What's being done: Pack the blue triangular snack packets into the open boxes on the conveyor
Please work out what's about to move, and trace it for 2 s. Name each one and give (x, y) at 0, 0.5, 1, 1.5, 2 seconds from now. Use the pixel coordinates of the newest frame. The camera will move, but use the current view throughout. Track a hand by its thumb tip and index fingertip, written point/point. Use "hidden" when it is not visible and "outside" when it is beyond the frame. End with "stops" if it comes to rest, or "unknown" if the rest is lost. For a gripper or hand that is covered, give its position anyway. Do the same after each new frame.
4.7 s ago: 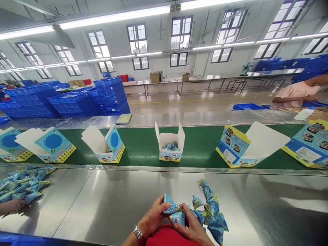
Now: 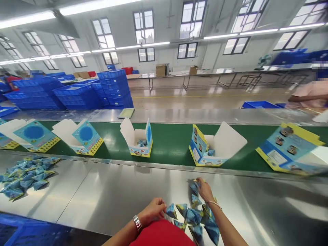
blue triangular snack packet: (194, 186) (197, 186) (190, 193) (210, 206) (236, 221)
blue triangular snack packet: (195, 200) (195, 197) (179, 204) (180, 204) (185, 203)
left hand: (169, 206)/(165, 207) (175, 204)/(169, 206) (184, 197)/(187, 203) (198, 212)/(191, 213) (210, 217)/(199, 219)
right hand: (200, 187)/(196, 179) (197, 192)/(195, 181) (191, 198)/(189, 188) (215, 208)/(208, 198) (243, 222)/(234, 211)

